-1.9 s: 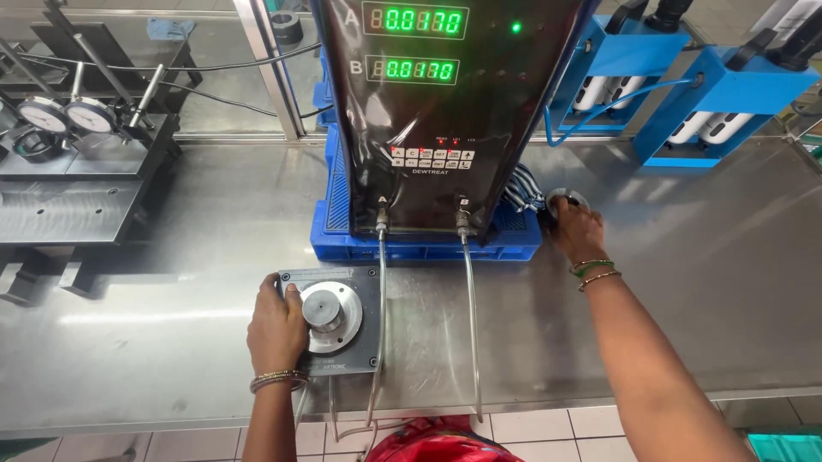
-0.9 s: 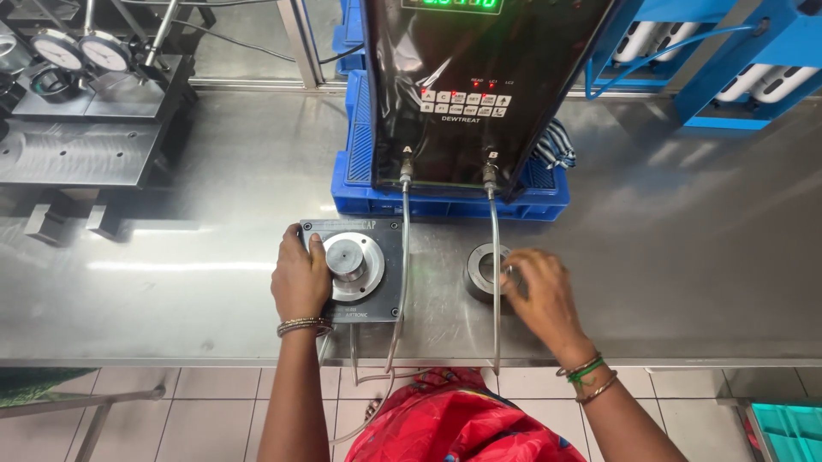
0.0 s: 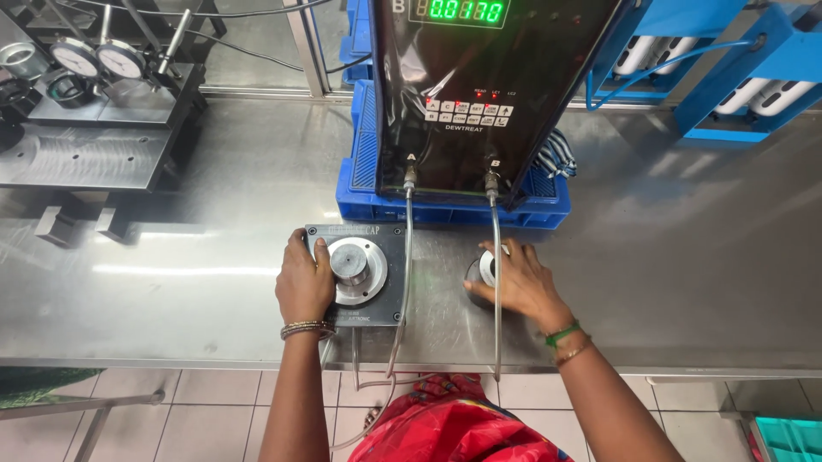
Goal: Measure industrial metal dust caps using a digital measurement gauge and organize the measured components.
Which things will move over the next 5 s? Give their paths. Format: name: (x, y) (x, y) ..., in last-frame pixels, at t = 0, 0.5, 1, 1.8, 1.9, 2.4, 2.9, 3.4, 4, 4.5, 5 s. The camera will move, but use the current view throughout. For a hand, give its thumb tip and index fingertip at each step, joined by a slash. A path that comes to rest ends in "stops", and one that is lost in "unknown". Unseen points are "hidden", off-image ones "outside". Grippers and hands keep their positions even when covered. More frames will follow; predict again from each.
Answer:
steel master ring: (496, 267) (567, 269) (568, 277) stops
steel master ring: (485, 281) (485, 281) (485, 281) (485, 281) (489, 273) (516, 281) (391, 257) (335, 261) (347, 266) stops
left hand: (319, 240)/(300, 230) (320, 239)/(301, 230) (317, 238)/(298, 229) (315, 237)/(297, 228) (315, 238)/(297, 229) (311, 240)/(299, 231) (311, 240)/(301, 231) (300, 233)/(302, 227) (307, 235)/(300, 230) stops
right hand: (469, 284)/(485, 247) (538, 284)/(561, 246) (453, 266)/(474, 251) (494, 235)/(497, 229) (475, 266)/(488, 242) (493, 300)/(513, 263) (380, 293)/(395, 239) (330, 299)/(333, 233) (554, 238)/(563, 239) (544, 252)/(571, 252) (592, 244)/(602, 234)

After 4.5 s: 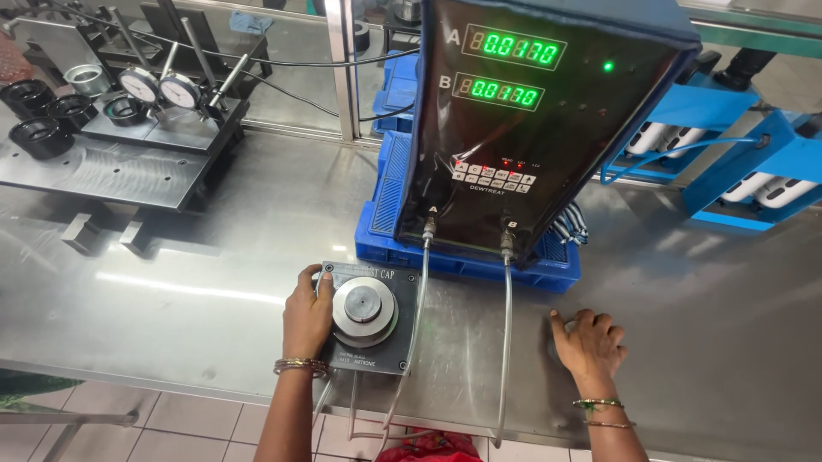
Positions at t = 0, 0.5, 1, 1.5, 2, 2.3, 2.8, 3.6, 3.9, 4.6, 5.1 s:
right hand: (553, 316)/(580, 319) (602, 314)/(612, 305) (606, 319)/(610, 315) stops

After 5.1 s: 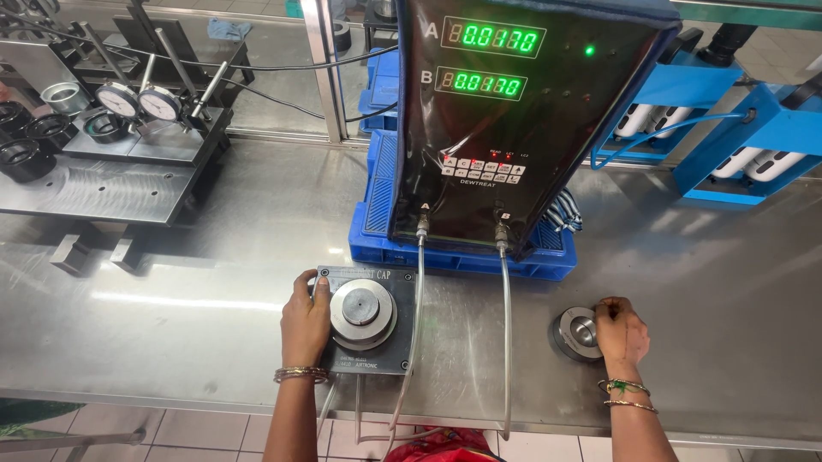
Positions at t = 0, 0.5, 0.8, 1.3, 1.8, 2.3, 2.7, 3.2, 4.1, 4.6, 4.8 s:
right hand: (604, 305)/(607, 302) (604, 304)/(606, 302) (604, 304)/(606, 302) (604, 305)/(606, 303) (604, 305)/(606, 303) (604, 304)/(605, 303) (603, 305)/(606, 302) (604, 306)/(607, 304) (538, 229)/(590, 197) (484, 182)/(578, 154) (486, 179)/(578, 153)

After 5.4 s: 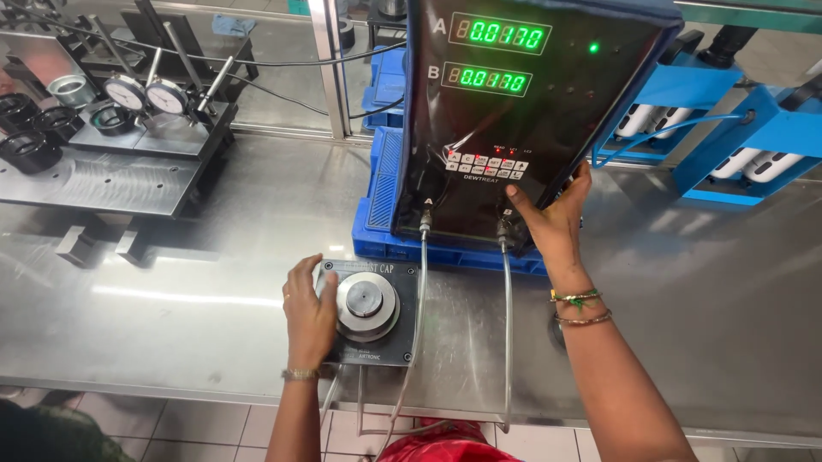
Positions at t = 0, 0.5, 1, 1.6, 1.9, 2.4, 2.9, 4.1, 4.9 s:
steel master ring: (365, 304) (372, 300) (278, 278) (284, 299) stops
left hand: (330, 277)/(317, 263) (397, 332)/(363, 271) (313, 291)/(265, 266) (313, 279)/(294, 271) (372, 261)/(370, 260) (379, 268)/(376, 270) stops
right hand: (507, 189)/(575, 153) (500, 179)/(581, 143) (501, 177)/(581, 146) (562, 243)/(587, 223) (550, 303)/(565, 294) (564, 295)/(575, 296) (634, 299)/(633, 294) (493, 232)/(495, 206) (488, 238)/(491, 211)

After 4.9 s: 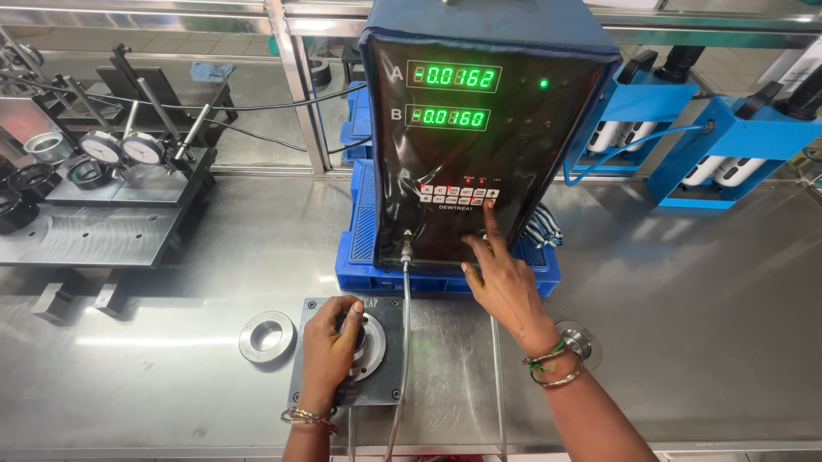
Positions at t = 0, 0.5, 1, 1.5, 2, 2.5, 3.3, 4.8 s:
left hand: (360, 305)/(358, 306) (359, 305)/(358, 307) (354, 304)/(353, 307) (305, 314)/(308, 313) (292, 349)/(297, 341) (333, 412)/(303, 385) (326, 411)/(312, 384) (323, 408)/(309, 389)
right hand: (467, 266)/(468, 240) (460, 260)/(469, 239) (456, 262)/(468, 247) (460, 264)/(471, 251) (455, 266)/(466, 231) (449, 263)/(461, 229) stops

